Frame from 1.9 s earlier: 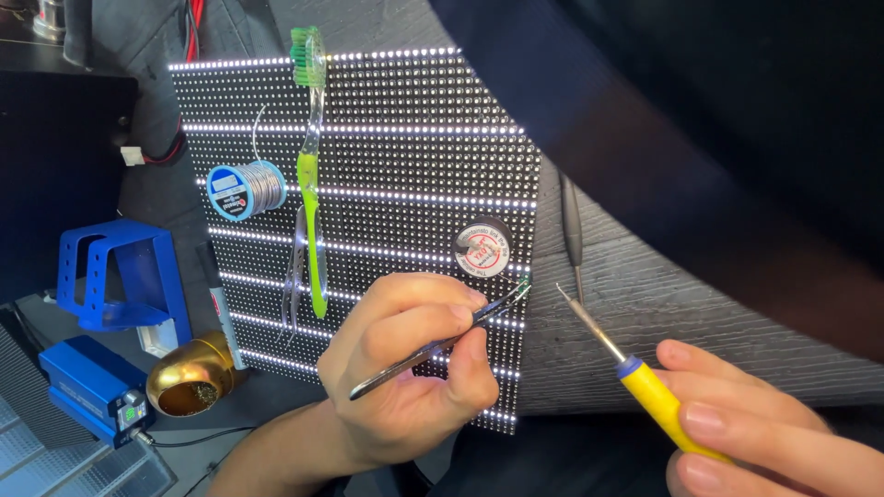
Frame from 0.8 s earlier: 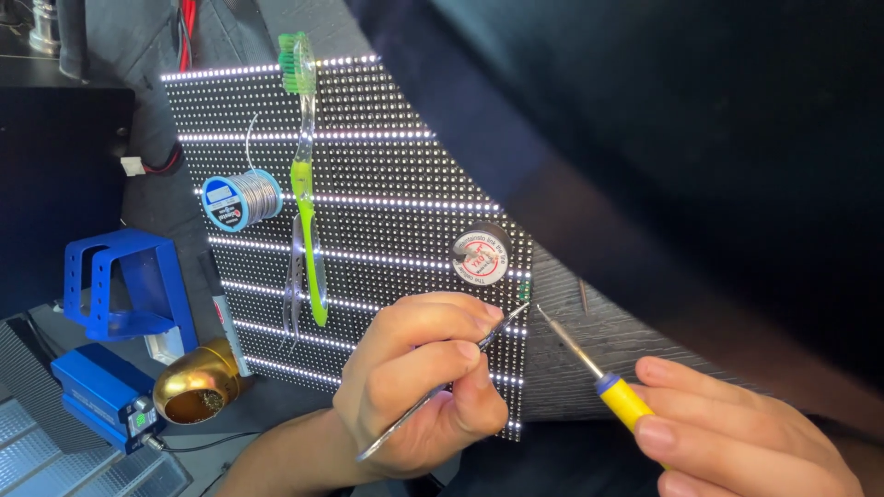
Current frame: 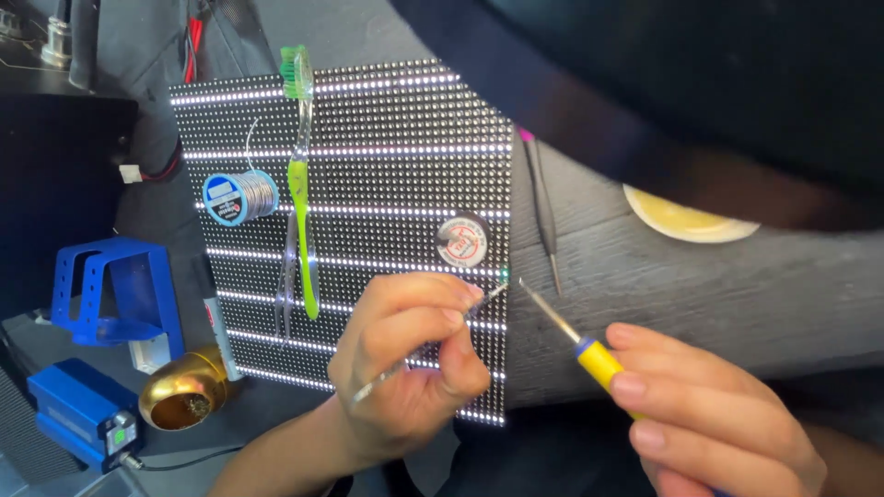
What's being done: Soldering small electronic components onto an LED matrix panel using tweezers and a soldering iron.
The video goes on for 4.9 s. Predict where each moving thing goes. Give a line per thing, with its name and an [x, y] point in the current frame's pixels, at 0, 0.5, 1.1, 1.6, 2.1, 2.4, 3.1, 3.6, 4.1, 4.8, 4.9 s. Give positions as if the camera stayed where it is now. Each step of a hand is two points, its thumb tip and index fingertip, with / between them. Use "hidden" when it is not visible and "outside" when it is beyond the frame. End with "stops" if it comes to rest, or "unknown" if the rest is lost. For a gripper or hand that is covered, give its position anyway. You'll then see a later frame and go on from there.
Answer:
metal tweezers: [428, 345] [405, 368] [382, 406] [384, 374] [372, 367] [345, 380] [378, 363] stops
yellow and blue soldering iron: [613, 377] [814, 377] [724, 269] [724, 451] [667, 473] [581, 475] [558, 440] [551, 423] [549, 419] [578, 420] [575, 422]
left hand: [462, 323]/[451, 317] [437, 357]/[432, 365] [414, 398]/[402, 406] [420, 364]/[411, 373] [408, 360]/[405, 358] [386, 373]/[373, 370] [413, 345]/[400, 348] [411, 344]/[402, 346] [420, 345]/[411, 343] stops
right hand: [681, 484]/[655, 427] outside/[883, 342] unknown

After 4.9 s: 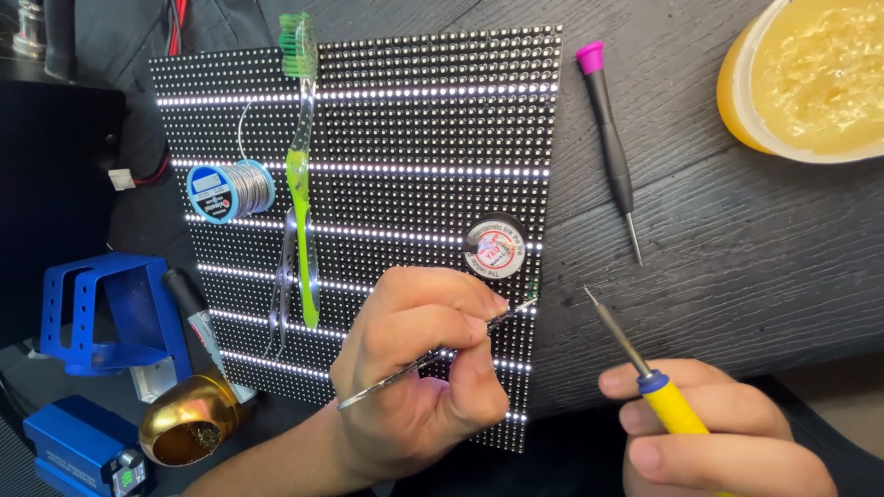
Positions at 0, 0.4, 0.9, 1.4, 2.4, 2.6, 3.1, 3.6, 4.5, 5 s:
yellow and blue soldering iron: [681, 420] [647, 422] [638, 419] [635, 419] [630, 418] [628, 417] [629, 419] [641, 418] [630, 418] [630, 418]
right hand: [662, 485]/[662, 464] [642, 479]/[621, 470] [642, 475]/[611, 465] [635, 476]/[611, 465] [610, 464]/[598, 453] [622, 471]/[603, 459] [627, 473]/[604, 460] [637, 473]/[618, 459] [629, 468]/[605, 452] [622, 466]/[598, 452]

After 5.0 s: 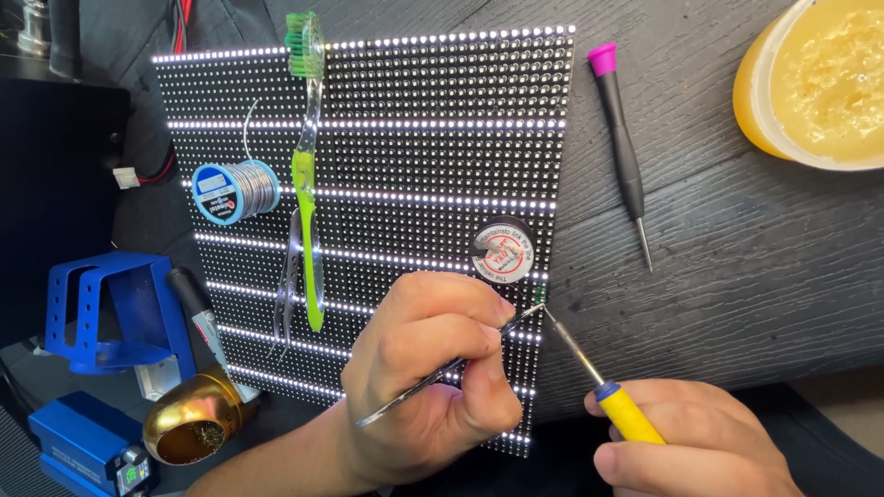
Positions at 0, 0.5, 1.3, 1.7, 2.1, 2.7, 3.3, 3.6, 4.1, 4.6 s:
right hand: [629, 476]/[604, 461] [642, 483]/[616, 468] [635, 480]/[611, 458] [636, 479]/[607, 463] [638, 483]/[608, 463] [641, 484]/[611, 463] [645, 482]/[617, 465] [643, 485]/[619, 463] [648, 489]/[621, 464] [632, 482]/[610, 454]

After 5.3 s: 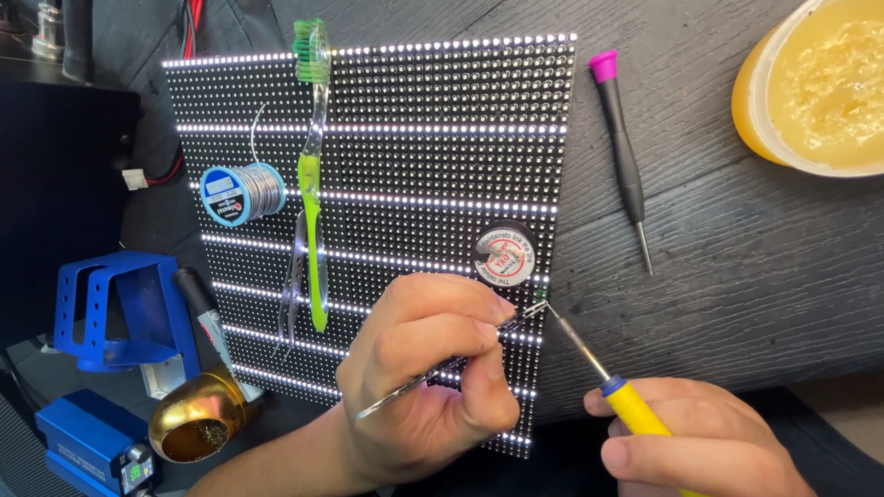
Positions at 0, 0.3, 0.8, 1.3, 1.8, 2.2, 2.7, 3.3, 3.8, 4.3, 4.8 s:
right hand: [619, 478]/[615, 444] [626, 474]/[619, 446] [647, 476]/[619, 459] [648, 482]/[618, 462] [644, 485]/[620, 465] [632, 479]/[616, 456] [627, 474]/[613, 454] [620, 469]/[609, 448] [623, 474]/[611, 448] [621, 473]/[608, 448] [628, 477]/[609, 451]

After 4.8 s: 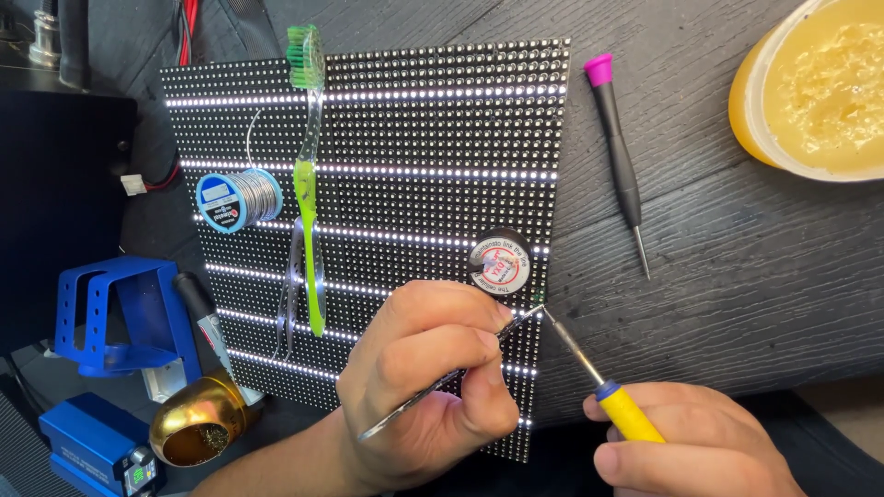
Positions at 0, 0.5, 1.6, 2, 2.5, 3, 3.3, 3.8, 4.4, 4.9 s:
right hand: [629, 485]/[610, 458] [627, 481]/[605, 458] [636, 480]/[611, 455] [622, 479]/[606, 452] [613, 477]/[604, 450] [630, 479]/[603, 457] [613, 477]/[602, 451] [637, 481]/[614, 459] [615, 475]/[607, 447] [614, 474]/[603, 448]

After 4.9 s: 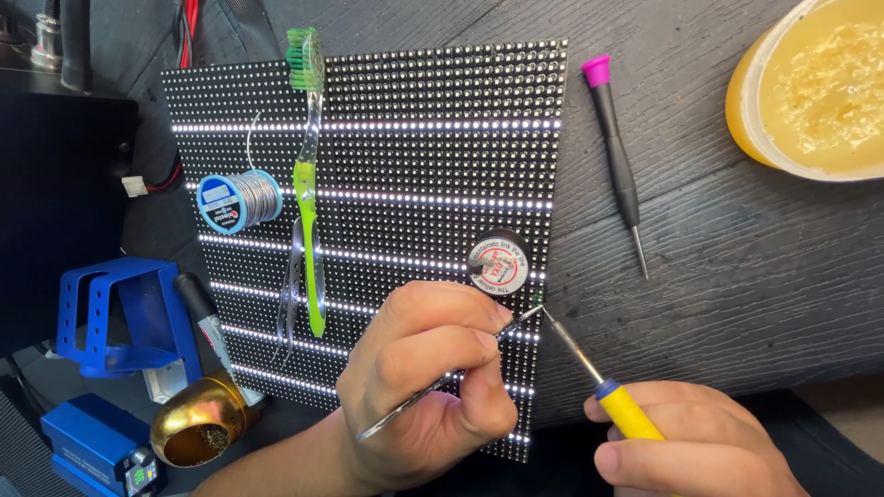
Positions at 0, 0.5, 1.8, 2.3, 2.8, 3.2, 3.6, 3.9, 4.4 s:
right hand: [613, 473]/[603, 447] [612, 473]/[603, 449] [614, 478]/[605, 449] [651, 495]/[618, 467] [621, 479]/[605, 451] stops

